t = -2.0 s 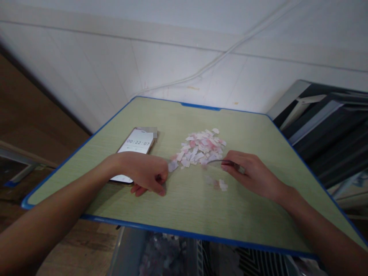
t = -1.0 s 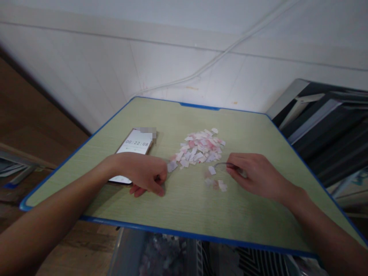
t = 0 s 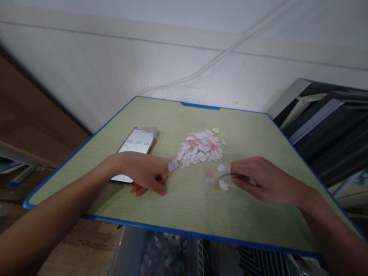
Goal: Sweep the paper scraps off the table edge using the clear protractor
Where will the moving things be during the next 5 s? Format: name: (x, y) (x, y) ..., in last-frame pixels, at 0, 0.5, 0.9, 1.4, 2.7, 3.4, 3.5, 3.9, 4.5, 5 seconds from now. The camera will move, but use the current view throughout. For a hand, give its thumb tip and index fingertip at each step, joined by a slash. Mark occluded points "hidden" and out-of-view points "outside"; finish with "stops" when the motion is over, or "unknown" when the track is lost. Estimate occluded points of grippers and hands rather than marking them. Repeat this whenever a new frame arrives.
clear plastic protractor: (235, 181) (241, 180) (245, 178) (241, 176) (250, 213) (255, 225) (250, 208) (231, 169) (240, 161) (239, 178)
small white paper scrap: (221, 168) (221, 168) (221, 168) (224, 179) (237, 236) hidden hidden hidden hidden hidden
cream paper scrap: (224, 186) (220, 182) (229, 195) (229, 195) (230, 233) (229, 253) hidden hidden hidden hidden
right hand: (233, 177)/(239, 186) (238, 177)/(246, 186) (241, 176)/(253, 184) (239, 174)/(251, 182) (249, 212)/(258, 219) (252, 223)/(261, 229) (244, 205)/(254, 211) (225, 164)/(222, 161) (232, 156)/(226, 153) (229, 173)/(222, 171)

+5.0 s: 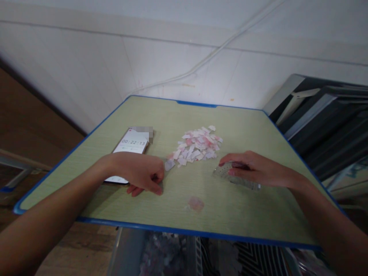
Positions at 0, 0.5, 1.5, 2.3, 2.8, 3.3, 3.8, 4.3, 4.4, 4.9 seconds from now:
clear plastic protractor: (236, 175) (221, 173) (185, 214) (185, 228) (191, 205) (221, 144) (185, 159) (232, 162) (228, 168) (225, 169)
translucent pink paper scraps: (195, 204) (195, 204) (182, 233) hidden hidden hidden hidden hidden hidden hidden
right hand: (226, 170)/(219, 168) (216, 168)/(208, 164) (182, 215)/(171, 200) (182, 232)/(170, 223) (186, 206)/(178, 191) (220, 144)/(220, 136) (186, 160)/(178, 153) (233, 161)/(224, 154) (230, 165)/(220, 159) (227, 167)/(217, 162)

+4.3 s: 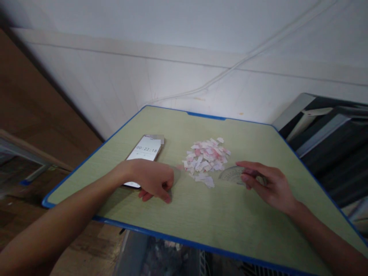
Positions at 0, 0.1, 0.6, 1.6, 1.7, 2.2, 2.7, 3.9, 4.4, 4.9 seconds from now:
clear plastic protractor: (240, 176) (235, 181) (233, 182) (234, 186) (238, 187) (226, 181) (233, 180) (242, 182) (242, 181) (252, 179)
small bunch of white paper scraps: (204, 179) (204, 179) (204, 179) (212, 195) (215, 196) stops
right hand: (241, 175)/(232, 167) (238, 178)/(227, 172) (235, 181)/(225, 174) (235, 182)/(225, 178) (236, 181)/(226, 177) (228, 180)/(220, 172) (233, 179)/(223, 173) (241, 179)/(233, 174) (243, 177)/(236, 172) (250, 177)/(242, 173)

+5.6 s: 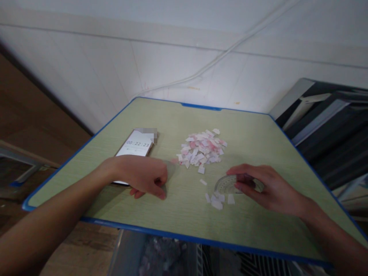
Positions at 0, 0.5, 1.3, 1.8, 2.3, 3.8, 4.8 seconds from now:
clear plastic protractor: (237, 185) (224, 169) (225, 174) (226, 173) (223, 174) (225, 164) (233, 192)
small bunch of white paper scraps: (217, 199) (217, 202) (217, 202) (217, 202) (217, 202) (217, 202) (221, 212)
right hand: (235, 180)/(226, 175) (229, 170)/(220, 163) (227, 170)/(218, 164) (226, 171)/(218, 165) (225, 171)/(217, 164) (227, 164)/(221, 155) (230, 190)/(222, 187)

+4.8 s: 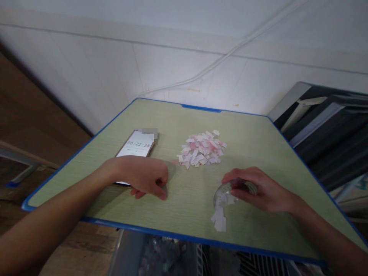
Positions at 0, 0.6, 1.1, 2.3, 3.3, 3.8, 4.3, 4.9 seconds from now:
clear plastic protractor: (233, 192) (236, 195) (228, 198) (240, 233) (234, 180) (205, 182) (204, 187) (191, 206)
small bunch of white paper scraps: (221, 212) (222, 220) (221, 227) (233, 250) hidden hidden hidden hidden
right hand: (229, 190)/(222, 187) (236, 191)/(237, 193) (226, 194)/(224, 194) (245, 232)/(249, 223) (230, 174)/(235, 172) (205, 178)/(207, 175) (203, 183)/(204, 179) (191, 206)/(187, 194)

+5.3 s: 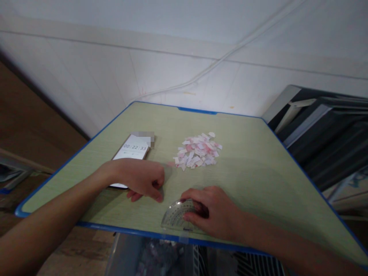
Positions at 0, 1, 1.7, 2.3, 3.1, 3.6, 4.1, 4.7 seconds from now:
clear plastic protractor: (184, 218) (183, 224) (184, 225) (184, 224) (183, 224) (184, 224) (184, 224) (198, 193)
right hand: (185, 219)/(181, 206) (183, 224)/(180, 209) (183, 224)/(180, 210) (183, 223)/(180, 207) (184, 223)/(179, 207) (183, 224)/(179, 207) (183, 225)/(179, 207) (197, 192)/(190, 187)

